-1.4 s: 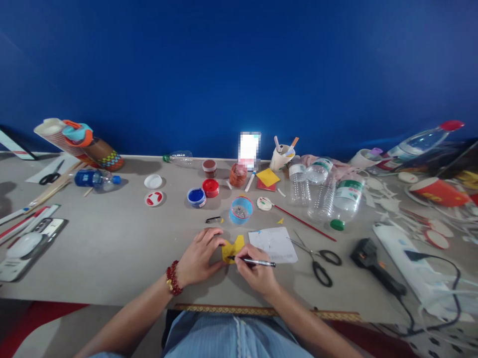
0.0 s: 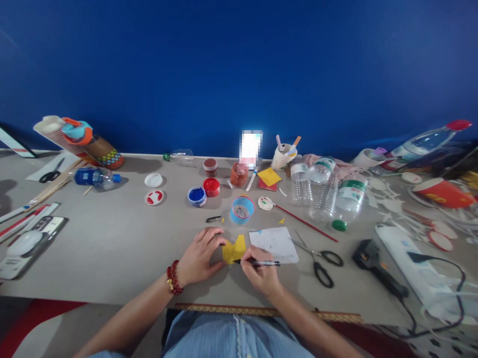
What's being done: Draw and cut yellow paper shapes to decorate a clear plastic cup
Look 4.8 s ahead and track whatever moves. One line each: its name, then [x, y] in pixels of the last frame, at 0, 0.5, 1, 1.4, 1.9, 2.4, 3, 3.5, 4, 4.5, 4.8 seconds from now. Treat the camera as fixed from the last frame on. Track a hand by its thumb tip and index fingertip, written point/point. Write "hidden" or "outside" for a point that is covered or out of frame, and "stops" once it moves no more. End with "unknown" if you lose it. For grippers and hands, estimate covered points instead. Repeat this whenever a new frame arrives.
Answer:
left hand: [224, 260]/[228, 246] [224, 261]/[228, 246] [224, 261]/[227, 246] [225, 261]/[228, 244] [220, 249]/[228, 238] [226, 258]/[227, 242] stops

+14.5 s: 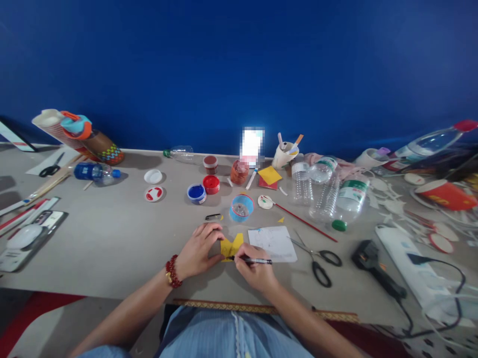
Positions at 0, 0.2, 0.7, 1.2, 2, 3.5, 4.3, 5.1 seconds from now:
black pen: [251, 260] [250, 260] [253, 260] [259, 257] [294, 221] [260, 206] stops
left hand: [223, 254]/[225, 240] [223, 254]/[225, 240] [222, 254]/[225, 240] [223, 254]/[225, 240] [219, 243]/[226, 234] [223, 248]/[227, 245] [223, 245]/[223, 248] [225, 241]/[224, 241]
right hand: [239, 258]/[240, 265] [239, 258]/[239, 265] [240, 257]/[240, 265] [245, 252]/[242, 258] [296, 220]/[280, 210] [255, 257]/[248, 247] [252, 261]/[243, 255] [250, 264]/[246, 252]

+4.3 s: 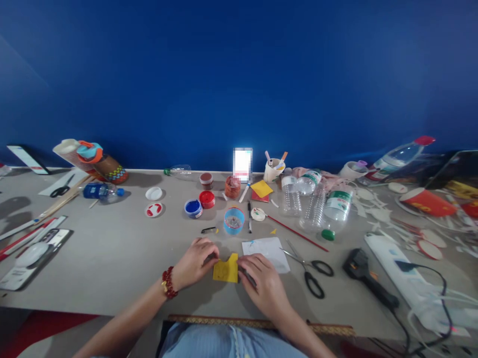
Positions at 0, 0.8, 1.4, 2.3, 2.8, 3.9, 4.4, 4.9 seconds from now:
left hand: [218, 257]/[217, 260] [218, 253]/[218, 253] [220, 254]/[220, 254] [216, 252]/[218, 255] [215, 251]/[218, 253] [216, 251]/[219, 254] [223, 255]/[223, 258] [228, 260]/[224, 265]
right hand: [244, 272]/[236, 266] [243, 275]/[239, 263] [245, 276]/[237, 268] [249, 273]/[241, 273] [255, 231]/[256, 227] [247, 262]/[245, 255] [241, 267]/[248, 277] [241, 265]/[248, 275]

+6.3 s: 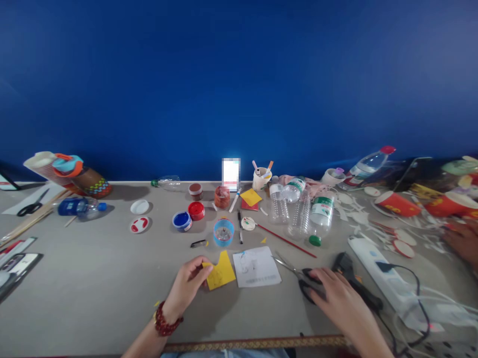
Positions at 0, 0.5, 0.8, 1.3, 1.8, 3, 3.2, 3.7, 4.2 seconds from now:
white marker: hidden hidden hidden hidden hidden [264, 173] [264, 166] [292, 196] [251, 286]
left hand: [214, 266]/[212, 274] [211, 263]/[214, 265] [211, 261]/[214, 268] [211, 261]/[215, 262] [209, 266]/[214, 265] [211, 259]/[217, 262] [212, 259]/[218, 262] [209, 257]/[215, 258] [228, 313]/[224, 306]
right hand: [313, 287]/[311, 280] [305, 261]/[304, 260] [269, 219]/[267, 223] [234, 206]/[233, 199] [242, 197]/[241, 197] [263, 167]/[264, 169] [269, 159]/[270, 164] [295, 175]/[297, 167] [232, 303]/[227, 299]

